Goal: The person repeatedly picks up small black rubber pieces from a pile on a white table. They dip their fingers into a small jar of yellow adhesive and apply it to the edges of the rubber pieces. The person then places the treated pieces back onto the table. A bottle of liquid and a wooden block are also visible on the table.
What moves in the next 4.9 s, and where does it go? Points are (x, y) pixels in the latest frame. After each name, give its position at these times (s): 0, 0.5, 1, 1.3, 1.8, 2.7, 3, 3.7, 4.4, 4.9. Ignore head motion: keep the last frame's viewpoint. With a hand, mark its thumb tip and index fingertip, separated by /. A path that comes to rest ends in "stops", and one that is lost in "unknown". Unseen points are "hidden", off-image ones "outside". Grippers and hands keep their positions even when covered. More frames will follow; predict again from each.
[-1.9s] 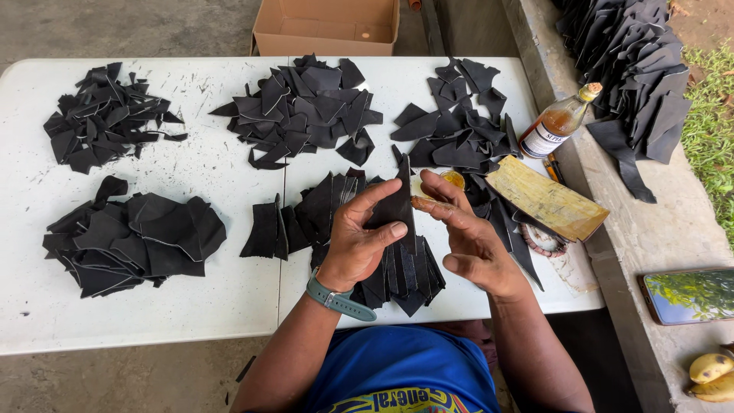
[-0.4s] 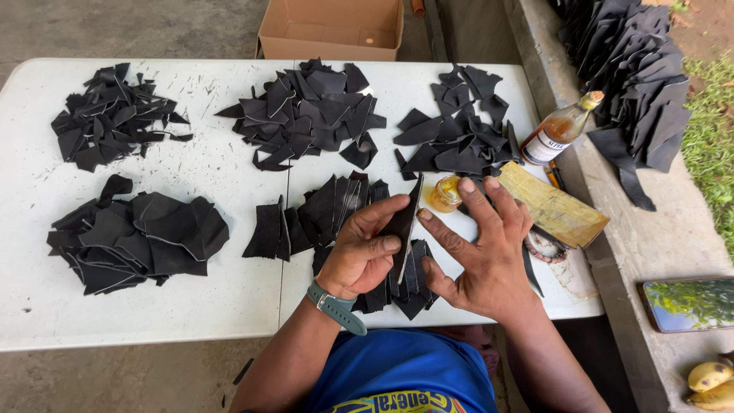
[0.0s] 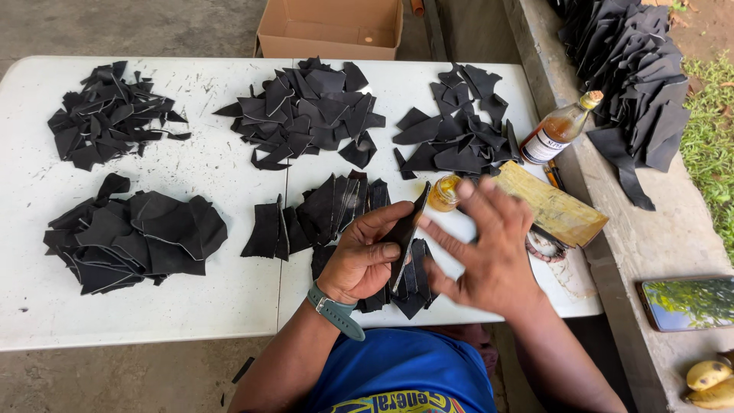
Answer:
black rubber piece, pointed with a long straight edge: (406, 233) (404, 239) (399, 223) (396, 220) (365, 256) (368, 271) stops
black rubber piece, rounded wedge shape: (459, 158) (459, 158) (459, 158) (459, 158) (459, 158) (479, 139) (447, 150) (394, 217) (396, 227) (398, 224)
left hand: (396, 250)/(408, 206) (392, 258)/(407, 214) (401, 242)/(405, 199) (405, 235)/(403, 197) (350, 233)/(354, 233) (365, 282)/(369, 264) (380, 198)/(407, 192) (359, 197)/(383, 176) (400, 229)/(402, 204) (396, 225)/(399, 197)
right hand: (427, 263)/(422, 221) (451, 237)/(461, 185) (425, 314)/(411, 279) (444, 301)/(435, 267) (510, 192)/(522, 154) (498, 144)/(514, 113) (477, 161)/(509, 114) (443, 211)/(445, 191) (442, 215)/(446, 191) (444, 262)/(442, 214)

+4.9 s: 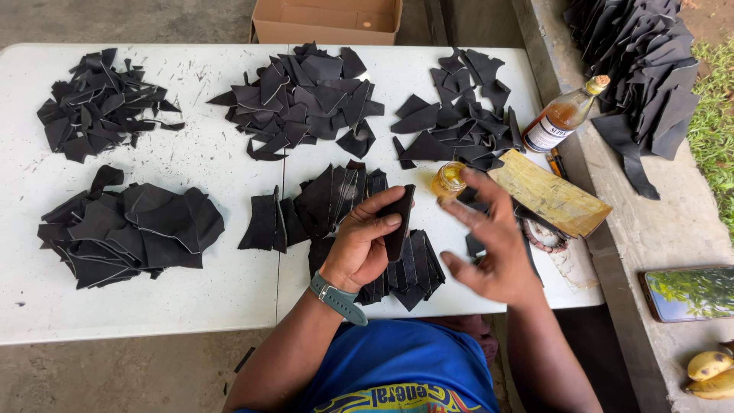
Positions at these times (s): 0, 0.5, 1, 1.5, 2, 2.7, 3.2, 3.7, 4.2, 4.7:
black rubber piece, rounded wedge shape: (398, 219) (402, 233) (402, 233) (406, 230) (405, 220) (405, 239) (402, 240) (366, 222) (315, 193) (310, 201)
left hand: (396, 220)/(400, 192) (401, 233)/(408, 204) (399, 232)/(408, 204) (403, 241)/(411, 206) (402, 242)/(412, 195) (398, 255)/(412, 210) (404, 255)/(409, 206) (370, 226)/(365, 199) (299, 203)/(307, 203) (277, 216)/(305, 211)
right hand: (445, 258)/(443, 210) (439, 236)/(440, 189) (429, 274)/(416, 242) (429, 280)/(424, 240) (429, 275)/(417, 249) (427, 274)/(418, 241) (467, 228)/(472, 184) (480, 200)/(497, 157) (452, 165)/(462, 100) (461, 156)/(468, 98)

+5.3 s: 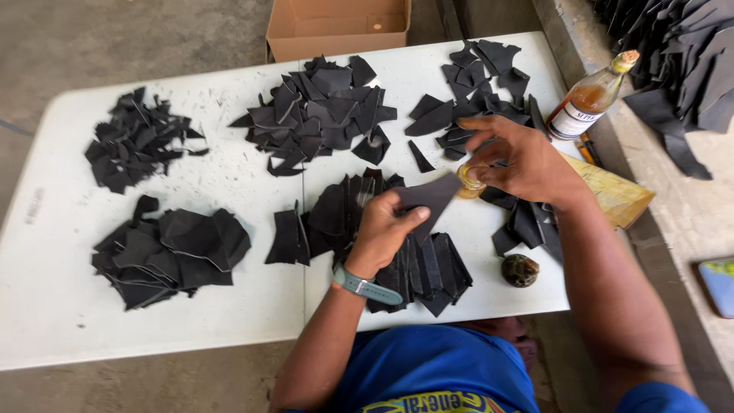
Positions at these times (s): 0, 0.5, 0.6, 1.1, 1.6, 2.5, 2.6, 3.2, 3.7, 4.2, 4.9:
black rubber piece, flared with a narrow blunt tip: (425, 200) (392, 204) (391, 205) (386, 201) (383, 201) (402, 250) (403, 249) (410, 252) (404, 225) (396, 220) (410, 216)
left hand: (429, 210)/(428, 195) (355, 188)/(394, 186) (362, 192)/(394, 191) (392, 211)/(371, 171) (394, 210)/(365, 160) (386, 201)/(411, 182) (395, 207)/(410, 181) (409, 246)/(407, 189) (408, 235)/(393, 180) (356, 204)/(368, 172) (413, 230)/(417, 194)
right hand: (472, 181)/(461, 128) (461, 199)/(466, 178) (460, 197)/(463, 174) (464, 189)/(470, 163) (559, 187)/(547, 143) (432, 222)/(463, 163) (431, 221)/(461, 163) (419, 228)/(443, 153) (464, 192)/(484, 145) (498, 208)/(476, 178) (488, 243)/(460, 197)

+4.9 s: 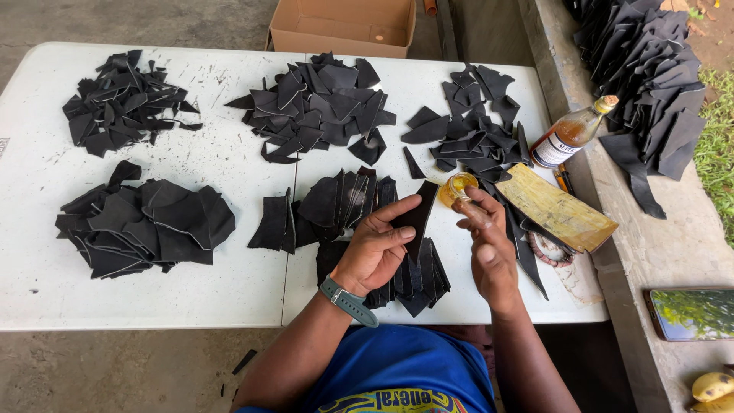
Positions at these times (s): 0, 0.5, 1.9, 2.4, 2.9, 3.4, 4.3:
black rubber piece, flared with a narrow blunt tip: (416, 215) (414, 221) (407, 216) (406, 220) (410, 229) (413, 238) (326, 203)
left hand: (411, 232)/(418, 199) (405, 238)/(416, 205) (402, 238)/(410, 200) (400, 240)/(409, 203) (398, 252)/(412, 212) (397, 260)/(417, 222) (306, 203)/(306, 204)
right hand: (485, 249)/(460, 205) (443, 237)/(450, 194) (423, 318)/(413, 279) (418, 313)/(417, 267) (423, 284)/(424, 241) (445, 258)/(453, 214) (448, 132)/(431, 88)

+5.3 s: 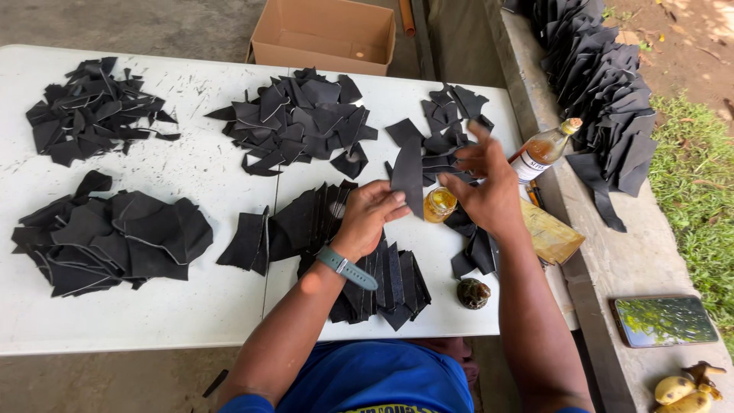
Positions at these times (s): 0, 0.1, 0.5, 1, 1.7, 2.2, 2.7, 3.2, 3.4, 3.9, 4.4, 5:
black rubber piece, long triangle: (407, 178) (401, 183) (397, 199) (392, 211) (407, 234) (410, 242) (410, 241) (411, 241) (411, 241) (411, 221) (408, 217) (402, 208)
left hand: (402, 196)/(406, 191) (398, 201)/(399, 198) (400, 215)/(396, 196) (393, 215)/(387, 191) (403, 238)/(412, 202) (409, 243)/(418, 208) (407, 241)/(419, 206) (410, 245)/(420, 210) (411, 244)/(419, 210) (412, 246)/(418, 202) (414, 259)/(416, 189) (410, 247)/(412, 208)
right hand: (438, 185)/(462, 132) (443, 207)/(448, 174) (438, 224)/(442, 203) (441, 216)/(448, 197) (466, 263)/(458, 210) (449, 264)/(446, 220) (442, 283)/(432, 238) (445, 269)/(453, 214) (439, 267)/(443, 215) (472, 286)/(443, 236) (461, 289)/(436, 243) (436, 290)/(421, 240)

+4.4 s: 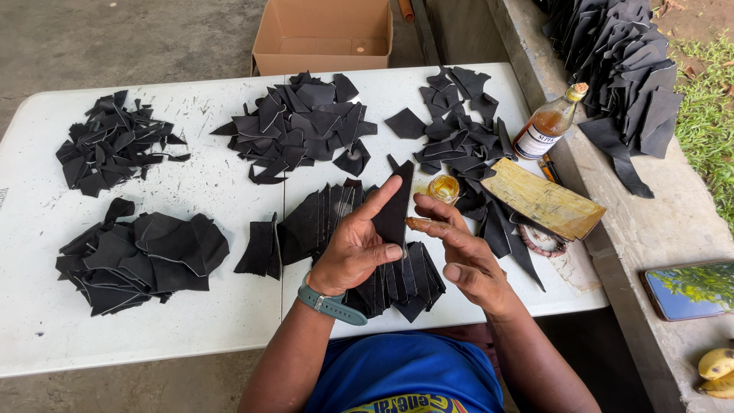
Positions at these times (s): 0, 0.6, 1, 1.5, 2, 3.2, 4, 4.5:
black rubber piece, long triangle: (392, 210) (389, 201) (387, 201) (375, 191) (384, 202) (396, 232) (387, 223) (384, 220)
left hand: (400, 251)/(397, 180) (400, 239)/(398, 200) (396, 239)/(395, 198) (387, 226)/(380, 177) (383, 237)/(385, 185) (384, 255)/(399, 206) (397, 244)/(392, 199) (392, 237)/(386, 193)
right hand: (448, 276)/(420, 232) (426, 279)/(408, 231) (457, 261)/(424, 221) (421, 288)/(407, 242) (418, 303)/(400, 266) (417, 257)/(407, 222) (425, 270)/(419, 219) (434, 291)/(413, 254)

